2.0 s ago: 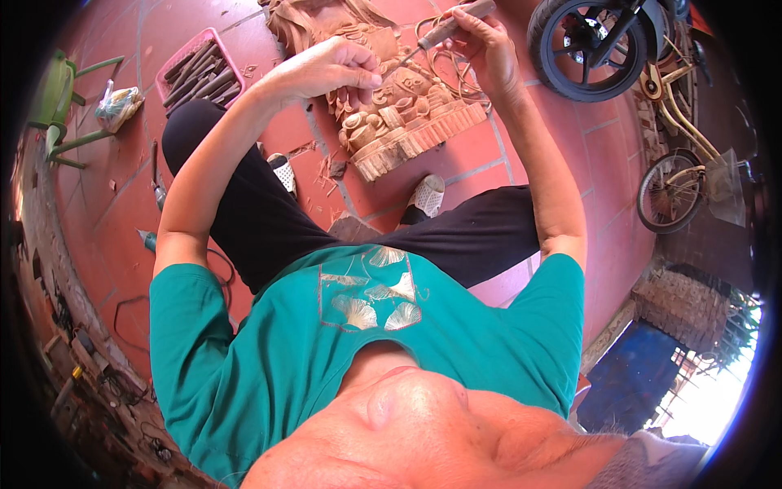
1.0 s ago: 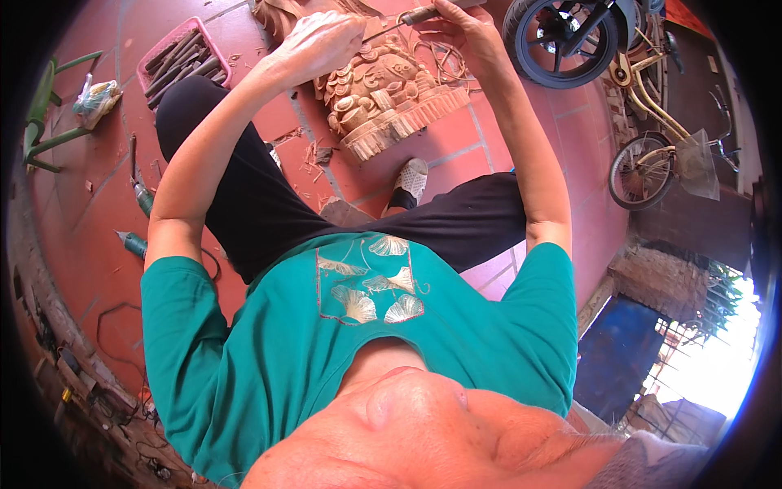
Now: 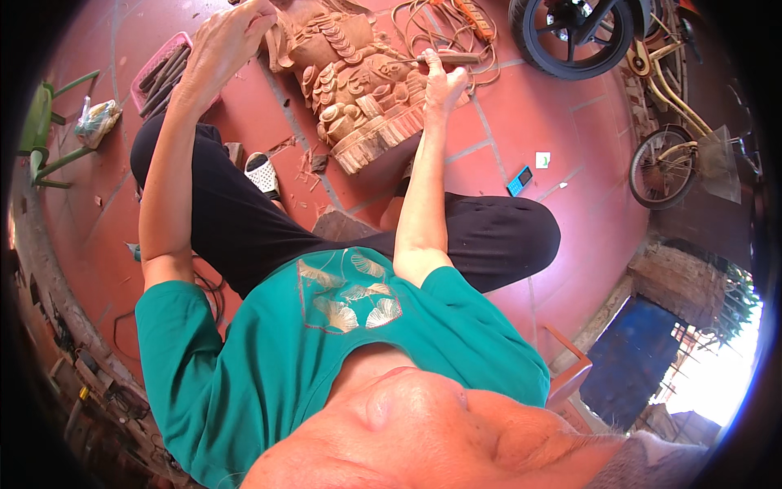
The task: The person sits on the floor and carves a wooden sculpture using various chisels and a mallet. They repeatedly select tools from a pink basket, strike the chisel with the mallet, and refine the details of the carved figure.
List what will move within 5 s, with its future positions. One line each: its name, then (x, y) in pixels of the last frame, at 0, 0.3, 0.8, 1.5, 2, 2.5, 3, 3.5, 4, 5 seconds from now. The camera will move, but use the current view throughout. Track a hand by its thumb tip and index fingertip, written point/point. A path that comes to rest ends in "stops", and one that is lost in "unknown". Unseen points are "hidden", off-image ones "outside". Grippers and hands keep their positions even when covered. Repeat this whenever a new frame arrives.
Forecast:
wood-handled carving chisel: (437, 59) (436, 61) (432, 61) (435, 68) (437, 69) (433, 63) (435, 65) (393, 40) (363, 25) (369, 49)
left hand: (270, 17)/(264, 14) (301, 16)/(299, 10) (315, 20)/(315, 14) (326, 26)/(322, 18) (324, 27)/(322, 17) (323, 28)/(321, 18) (329, 40)/(331, 30) (380, 59)/(393, 34) (378, 36)/(370, 35) (380, 60)/(375, 53)
right hand: (429, 50)/(438, 51) (425, 53)/(435, 54) (421, 55)/(432, 56) (433, 59)/(436, 62) (432, 59)/(440, 62) (426, 55)/(435, 58) (425, 53)/(432, 55) (373, 49)/(383, 36) (445, 60)/(449, 62) (439, 59)/(442, 63)

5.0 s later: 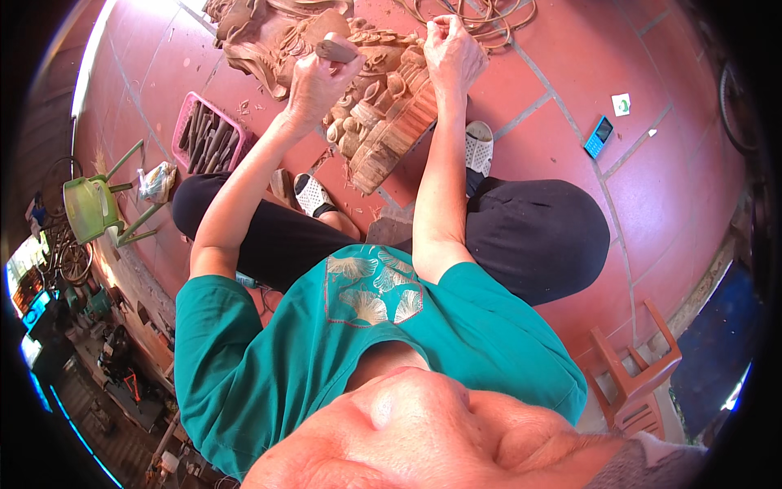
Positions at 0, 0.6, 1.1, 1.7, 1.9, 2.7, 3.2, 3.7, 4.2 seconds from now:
wood-handled carving chisel: (340, 51) (301, 32) (329, 40) (317, 32) (325, 34) (330, 30) (353, 33) (320, 39) (334, 34)
left hand: (358, 58)/(351, 52) (320, 31)/(326, 31) (345, 43)/(344, 42) (333, 30)/(338, 29) (344, 37)/(343, 35) (352, 27)/(354, 30) (374, 44)/(361, 40) (334, 29)/(337, 29) (358, 36)/(352, 34)

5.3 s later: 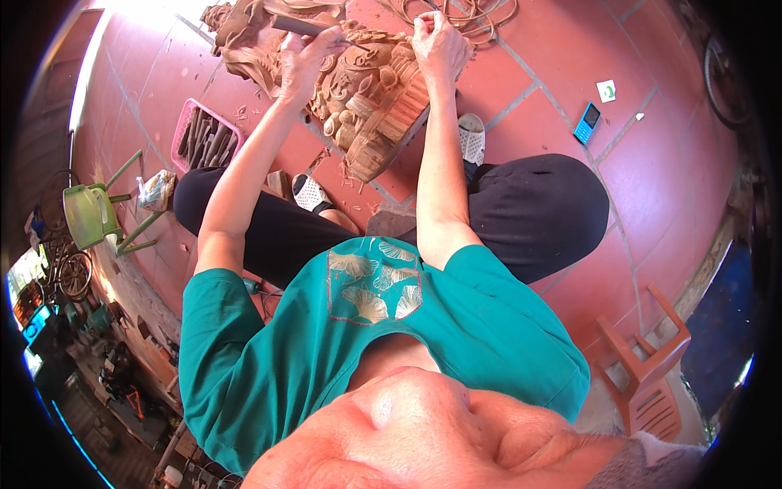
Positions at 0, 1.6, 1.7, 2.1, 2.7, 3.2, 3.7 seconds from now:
wood-handled carving chisel: (313, 32) (315, 46) (317, 47) (303, 35) (307, 44) (316, 53) (316, 53)
left hand: (333, 31)/(334, 28) (340, 45)/(332, 45) (342, 45)/(333, 45) (326, 32)/(324, 33) (327, 41)/(324, 41) (343, 59)/(334, 53) (341, 59)/(337, 53)

